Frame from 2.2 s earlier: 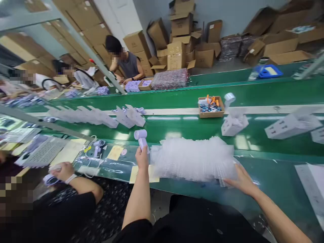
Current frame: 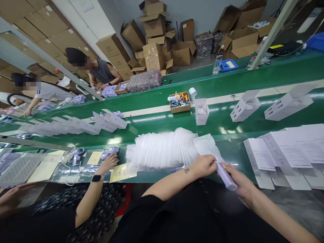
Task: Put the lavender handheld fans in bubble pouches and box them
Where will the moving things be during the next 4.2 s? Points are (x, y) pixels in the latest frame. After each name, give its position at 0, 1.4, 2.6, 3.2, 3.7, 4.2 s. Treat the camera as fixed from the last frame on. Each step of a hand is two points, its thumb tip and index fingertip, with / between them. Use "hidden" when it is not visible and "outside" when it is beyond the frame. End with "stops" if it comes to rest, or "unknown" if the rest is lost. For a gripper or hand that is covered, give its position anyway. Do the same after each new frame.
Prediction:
lavender handheld fan: (225, 175) (126, 149) (158, 118) (176, 114) (187, 118) hidden
lavender handheld fan: hidden (121, 151) (121, 151) (121, 151) (121, 151) (114, 144)
clear bubble pouch: (209, 150) (129, 149) (160, 117) (177, 113) (189, 117) hidden
small white box: hidden (95, 121) (151, 120) (173, 116) (179, 118) (178, 118)
left hand: (216, 166)/(217, 165) (115, 155)/(118, 155) (156, 118)/(153, 115) (177, 118)/(176, 114) (137, 127)/(138, 129) (118, 144)/(118, 147)
right hand: (219, 164)/(224, 165) (138, 120)/(140, 120) (162, 125)/(160, 118) (179, 123)/(180, 114) (185, 118)/(185, 117) (181, 115)/(185, 114)

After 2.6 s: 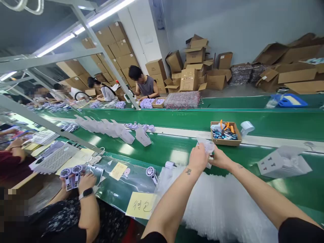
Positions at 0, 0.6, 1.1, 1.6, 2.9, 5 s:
lavender handheld fan: (206, 148) (226, 148) (237, 155) hidden outside hidden
lavender handheld fan: (152, 175) (152, 175) (152, 175) (148, 165) outside hidden
clear bubble pouch: (205, 146) (225, 146) (237, 154) hidden outside hidden
clear bubble pouch: hidden hidden hidden (262, 236) (282, 228) hidden
small white box: (207, 155) (238, 159) (235, 158) (234, 158) (268, 164) (268, 164)
left hand: (207, 151)/(202, 145) (236, 159)/(230, 151) (180, 155)/(179, 156) (151, 166)/(150, 169) (291, 240)/(281, 238) unknown
right hand: (208, 160)/(207, 149) (234, 164)/(235, 151) (240, 158)/(238, 155) (239, 155)/(243, 153) outside unknown

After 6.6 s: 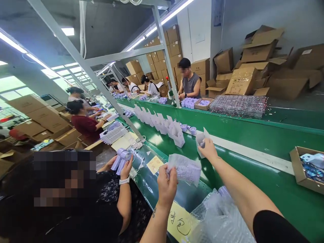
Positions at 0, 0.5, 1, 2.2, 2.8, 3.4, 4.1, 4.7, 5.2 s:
lavender handheld fan: (185, 172) (273, 172) outside outside outside hidden hidden hidden hidden
lavender handheld fan: (223, 193) (223, 193) (223, 193) (221, 189) (223, 174) hidden hidden hidden hidden
clear bubble pouch: (184, 170) (273, 170) outside outside outside hidden hidden hidden hidden
small white box: (202, 144) (273, 184) outside outside stops
left hand: (173, 168)/(170, 168) (252, 163)/(248, 163) outside (208, 209)/(208, 200) (207, 182)/(207, 178) (199, 211)/(202, 204) unknown
right hand: (198, 147)/(202, 140) (281, 191)/(276, 171) outside (215, 184)/(218, 184) (221, 173)/(215, 174) unknown

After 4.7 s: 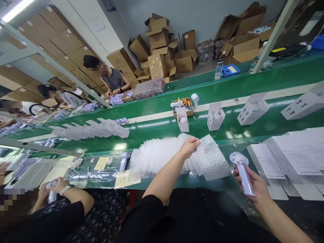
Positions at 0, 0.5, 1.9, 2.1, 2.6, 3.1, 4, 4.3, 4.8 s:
lavender handheld fan: (243, 172) (245, 178) (237, 184) (239, 181) (242, 174) (161, 146) (111, 143) (141, 124) (164, 121)
clear bubble pouch: (212, 158) (209, 156) (221, 150) (228, 151) (218, 155) (164, 145) (109, 143) (141, 123) (163, 119)
small white box: hidden hidden hidden hidden hidden (92, 136) (129, 125) (158, 130) (170, 125)
left hand: (199, 141)/(199, 144) (218, 184)/(216, 176) (224, 179)/(225, 178) (225, 175)/(225, 170) (225, 164)/(230, 162) (166, 160)/(158, 129) (103, 147)/(105, 147) (140, 125)/(139, 124) (171, 128)/(169, 124)
right hand: (242, 170)/(236, 166) (244, 177)/(240, 174) (232, 175)/(234, 170) (233, 172)/(236, 172) (234, 164)/(236, 162) (166, 136)/(171, 141) (134, 131)/(131, 123) (159, 130)/(156, 122) (169, 129)/(169, 122)

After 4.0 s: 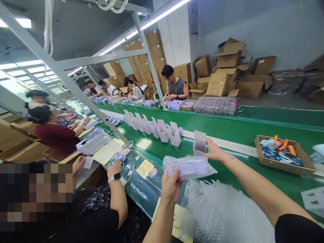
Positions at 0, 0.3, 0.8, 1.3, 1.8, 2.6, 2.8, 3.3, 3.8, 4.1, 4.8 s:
lavender handheld fan: (191, 168) (243, 162) (276, 171) (285, 177) (306, 184) hidden hidden hidden hidden hidden hidden
lavender handheld fan: (174, 185) (174, 185) (174, 185) (175, 182) (258, 206) hidden hidden hidden hidden hidden hidden
clear bubble pouch: (189, 167) (241, 160) (276, 168) (284, 176) (307, 182) hidden hidden hidden hidden hidden hidden
small white box: (200, 144) (247, 173) (269, 174) (274, 175) (297, 181) stops
left hand: (179, 168)/(175, 164) (236, 161)/(230, 156) (292, 193)/(279, 178) (180, 194)/(173, 188) (244, 223)/(244, 206) outside outside outside outside outside unknown
right hand: (204, 154)/(202, 142) (251, 177)/(246, 161) (276, 186)/(275, 173) (294, 181)/(294, 177) outside unknown

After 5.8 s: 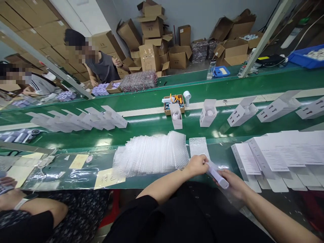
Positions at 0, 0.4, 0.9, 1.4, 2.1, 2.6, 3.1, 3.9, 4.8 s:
lavender handheld fan: (217, 175) (205, 157) (182, 142) (99, 142) (136, 120) (150, 119) (148, 120) hidden hidden
clear bubble pouch: (215, 172) (204, 156) (182, 143) (98, 143) (136, 119) (149, 118) (148, 119) hidden hidden
clear bubble pouch: (199, 148) (199, 148) (199, 148) hidden hidden hidden hidden (199, 153) (179, 160)
small white box: hidden hidden (104, 119) (108, 117) (142, 124) (151, 124) (147, 121) (154, 120) (154, 120)
left hand: (209, 167)/(210, 165) (199, 153)/(202, 150) (185, 149)/(180, 134) (83, 144)/(87, 146) (135, 124)/(135, 119) (148, 123)/(149, 120) (151, 127)/(151, 120) (186, 160)/(188, 151) (177, 182)/(176, 173)
right hand: (215, 170)/(219, 173) (215, 164)/(212, 149) (184, 144)/(186, 136) (118, 126)/(118, 114) (150, 127)/(148, 119) (153, 128)/(152, 118) (153, 126)/(150, 116) (198, 149)/(202, 149) (175, 148)/(174, 147)

